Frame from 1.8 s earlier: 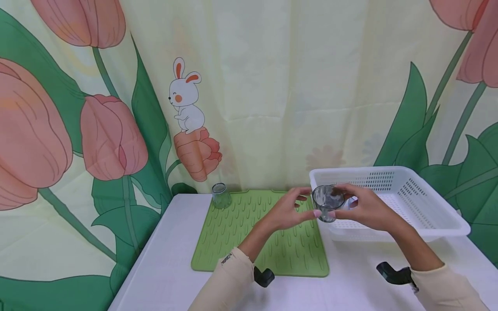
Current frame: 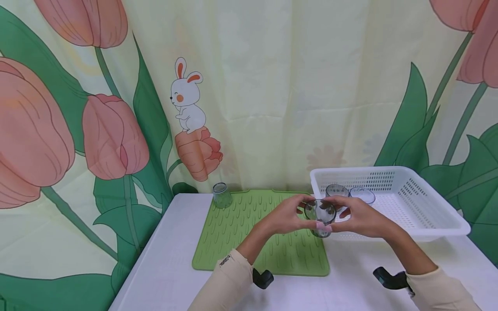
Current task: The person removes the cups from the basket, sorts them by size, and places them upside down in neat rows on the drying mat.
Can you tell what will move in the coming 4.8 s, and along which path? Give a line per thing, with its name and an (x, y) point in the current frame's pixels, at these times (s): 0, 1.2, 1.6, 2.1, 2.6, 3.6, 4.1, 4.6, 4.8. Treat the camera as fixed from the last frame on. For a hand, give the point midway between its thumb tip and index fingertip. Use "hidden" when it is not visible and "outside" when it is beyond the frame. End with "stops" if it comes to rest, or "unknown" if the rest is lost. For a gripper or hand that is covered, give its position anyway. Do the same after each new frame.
tall smoky gray cup: (320, 217) (312, 218) (314, 217) (315, 218) (314, 218) (310, 223) (310, 224) (308, 227) (307, 227)
left hand: (323, 213) (315, 213) (315, 212) (317, 213) (316, 213) (306, 219) (302, 221) (299, 223) (299, 225)
right hand: (327, 215) (322, 218) (317, 222) (315, 229) (312, 230) (318, 235) stops

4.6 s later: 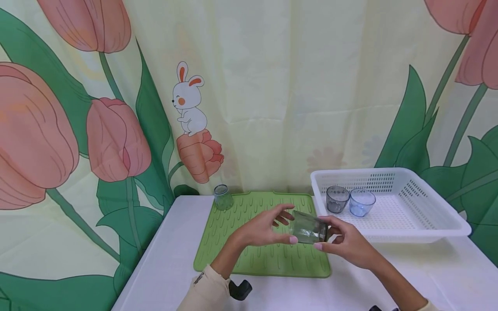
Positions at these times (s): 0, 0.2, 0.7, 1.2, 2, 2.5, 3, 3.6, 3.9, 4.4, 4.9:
tall smoky gray cup: (308, 228) (307, 228) (306, 231) (305, 228) (306, 228) (305, 227) (304, 226) (303, 224) (304, 222) (301, 218) (299, 214)
left hand: (299, 223) (299, 226) (298, 232) (296, 227) (297, 228) (297, 229) (297, 230) (298, 228) (297, 227) (287, 225) (274, 229)
right hand: (319, 234) (319, 234) (318, 233) (318, 228) (317, 234) (317, 230) (315, 227) (314, 224) (314, 221) (311, 217) (310, 213)

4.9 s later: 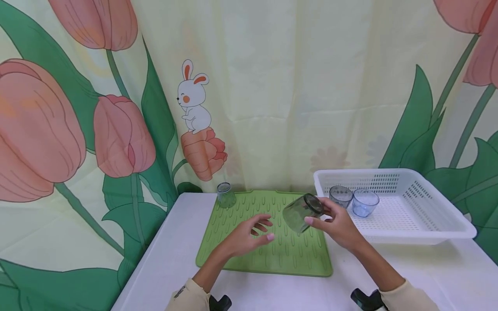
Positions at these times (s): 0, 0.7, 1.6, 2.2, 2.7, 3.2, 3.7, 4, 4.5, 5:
tall smoky gray cup: (302, 213) (297, 210) (293, 206) (291, 202) (283, 196) (274, 192) (264, 187) (261, 187) (256, 189) (250, 189)
left hand: (276, 227) (263, 235) (240, 243) (222, 247) (215, 252) (209, 257) (207, 260) stops
right hand: (312, 212) (304, 210) (300, 205) (298, 199) (289, 193) (279, 188) (269, 184) (264, 185) (260, 186) (254, 186)

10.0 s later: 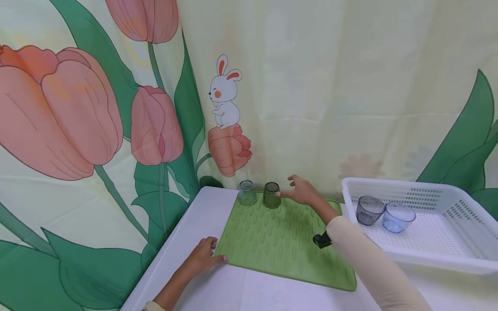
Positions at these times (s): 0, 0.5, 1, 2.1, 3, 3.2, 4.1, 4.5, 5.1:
left hand: (224, 250) (227, 242) (240, 233) (272, 225) (287, 221) (290, 220) (311, 222) (320, 224) (336, 227)
right hand: (286, 186) (292, 185) (301, 189) (328, 211) (358, 223) (364, 223) (404, 216) (410, 212) (410, 211)

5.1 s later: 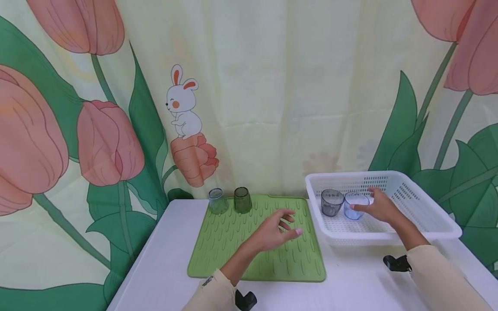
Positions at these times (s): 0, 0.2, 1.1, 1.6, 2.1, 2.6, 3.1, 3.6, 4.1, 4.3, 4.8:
translucent light blue cup: (356, 206) (356, 206) (357, 207) (358, 201) (352, 199) (337, 205) (325, 212) (318, 217) (312, 219) stops
left hand: (302, 223) (305, 224) (316, 227) (316, 225) (316, 223) (314, 220) (315, 218) (314, 220) (312, 220) stops
right hand: (365, 198) (361, 200) (356, 203) (360, 198) (354, 196) (340, 201) (327, 207) (318, 210) (313, 212) (313, 212) (310, 216)

